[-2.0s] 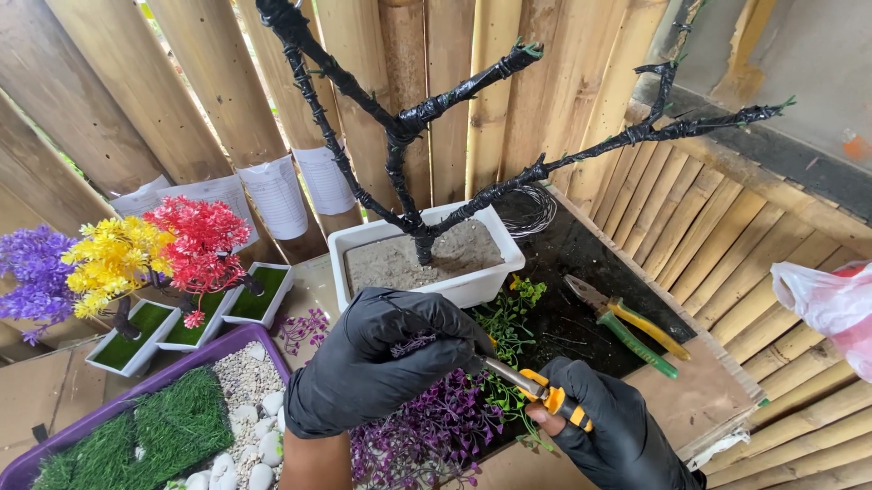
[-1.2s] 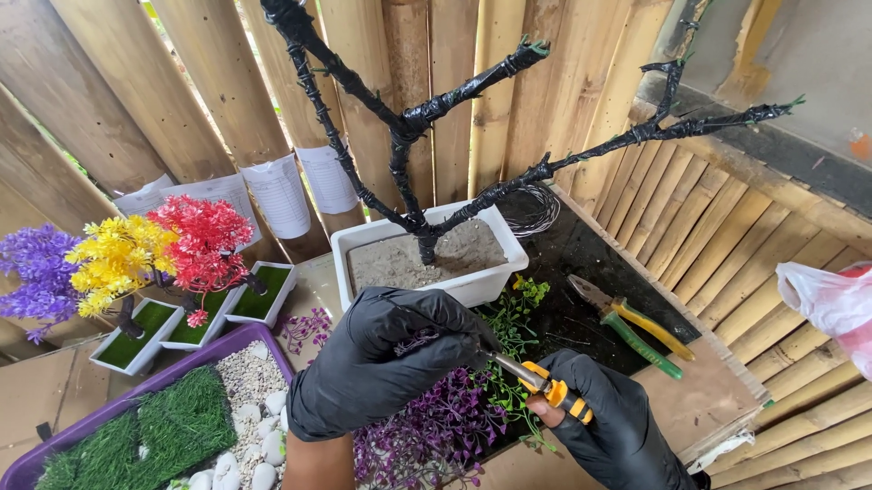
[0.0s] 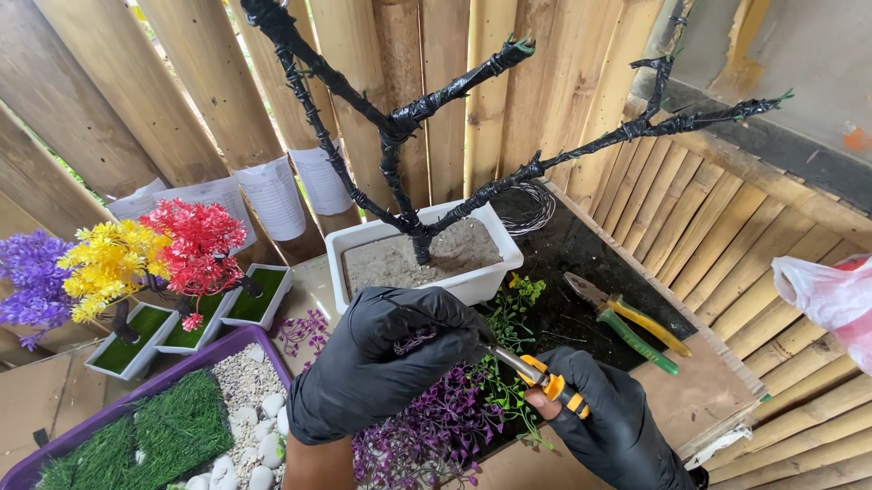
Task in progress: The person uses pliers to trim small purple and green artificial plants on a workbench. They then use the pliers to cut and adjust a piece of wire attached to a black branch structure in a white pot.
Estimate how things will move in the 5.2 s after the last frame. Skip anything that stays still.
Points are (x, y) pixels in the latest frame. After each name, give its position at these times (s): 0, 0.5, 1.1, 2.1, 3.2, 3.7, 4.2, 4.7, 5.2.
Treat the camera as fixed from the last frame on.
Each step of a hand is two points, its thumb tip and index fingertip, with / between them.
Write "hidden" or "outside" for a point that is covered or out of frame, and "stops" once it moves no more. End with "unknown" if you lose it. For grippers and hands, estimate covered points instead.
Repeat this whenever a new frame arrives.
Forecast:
orange and black needle-nose pliers: (538, 377) (540, 380) (541, 379) (548, 375) (573, 280) (568, 271) (605, 237) (580, 259) (607, 272)
left hand: (475, 338)/(486, 336) (475, 340)/(488, 342) (478, 343)/(484, 339) (486, 348)/(485, 349) (467, 319)/(463, 333) (452, 288)/(461, 300) (430, 290)/(432, 298) (444, 313)/(449, 310) (514, 318)/(518, 313)
right hand: (536, 401)/(558, 347) (536, 400)/(555, 352) (555, 413)/(572, 352) (528, 380)/(526, 369) (556, 289)/(570, 281) (551, 279)/(584, 275) (590, 242)/(619, 258) (571, 261)/(582, 264) (597, 313)/(599, 308)

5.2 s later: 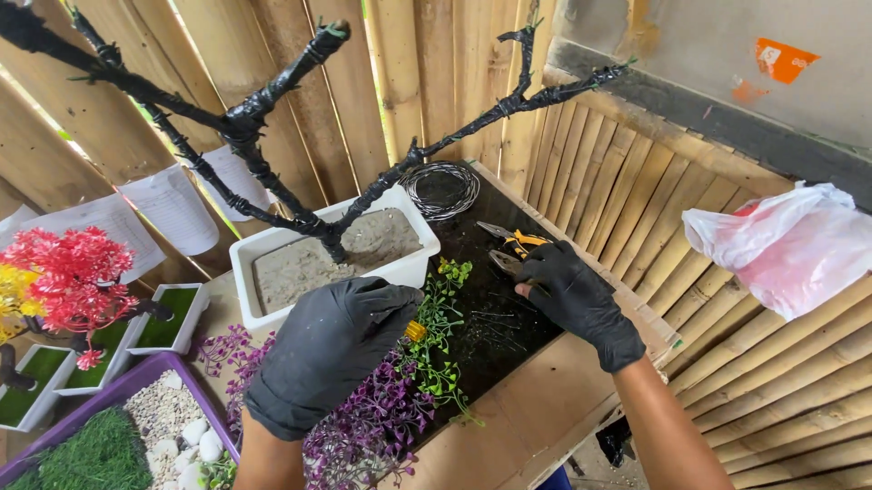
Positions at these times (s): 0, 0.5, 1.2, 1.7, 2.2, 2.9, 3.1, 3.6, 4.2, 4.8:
green and yellow combination pliers: (518, 269) (518, 269) (518, 269) (518, 269) (538, 282) (534, 293) (495, 306) (439, 312) (384, 279) (348, 270)
left hand: (412, 309)/(418, 303) (493, 298)/(480, 303) (473, 307)/(476, 295) (498, 328)/(502, 319) (440, 337)/(447, 356) (422, 325)/(432, 316) (412, 324)/(420, 295) (349, 340)/(353, 294) (275, 319)/(261, 255) (258, 314)/(221, 255)
right hand: (518, 286)/(520, 282) (533, 297)/(536, 290) (534, 293)/(538, 295) (510, 327)/(505, 330) (541, 310)/(557, 293) (541, 318)/(531, 319) (504, 343)/(486, 322) (435, 354)/(438, 308) (386, 314)/(399, 252) (334, 294)/(334, 261)

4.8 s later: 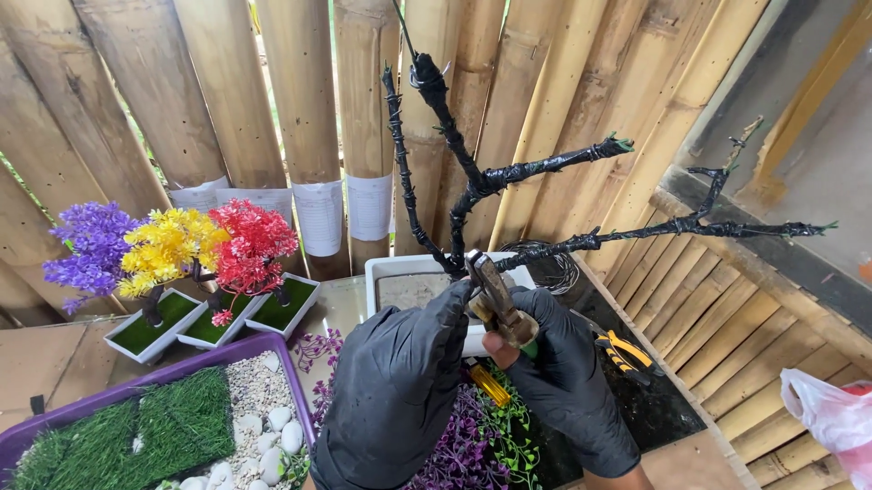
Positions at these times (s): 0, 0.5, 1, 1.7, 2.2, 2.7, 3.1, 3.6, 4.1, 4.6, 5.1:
green and yellow combination pliers: (510, 321) (509, 320) (514, 325) (515, 326) (517, 329) stops
left hand: (467, 337)/(470, 280) (472, 340)/(476, 283) (445, 352)/(471, 285) (449, 348)/(472, 288) (450, 346)/(474, 289) (466, 340)/(486, 294) (467, 353)/(483, 291) (467, 354)/(478, 286) (468, 354)/(478, 287) (470, 360)/(480, 296) (462, 352)/(482, 293)
right hand: (495, 339)/(500, 309) (498, 343)/(510, 301) (493, 330)/(504, 309) (492, 333)/(496, 313) (493, 329)/(499, 320) (489, 332)/(492, 296) (492, 330)/(496, 300) (489, 328)/(497, 287) (489, 326)/(493, 290) (490, 328)/(492, 303) (496, 337)/(500, 287)

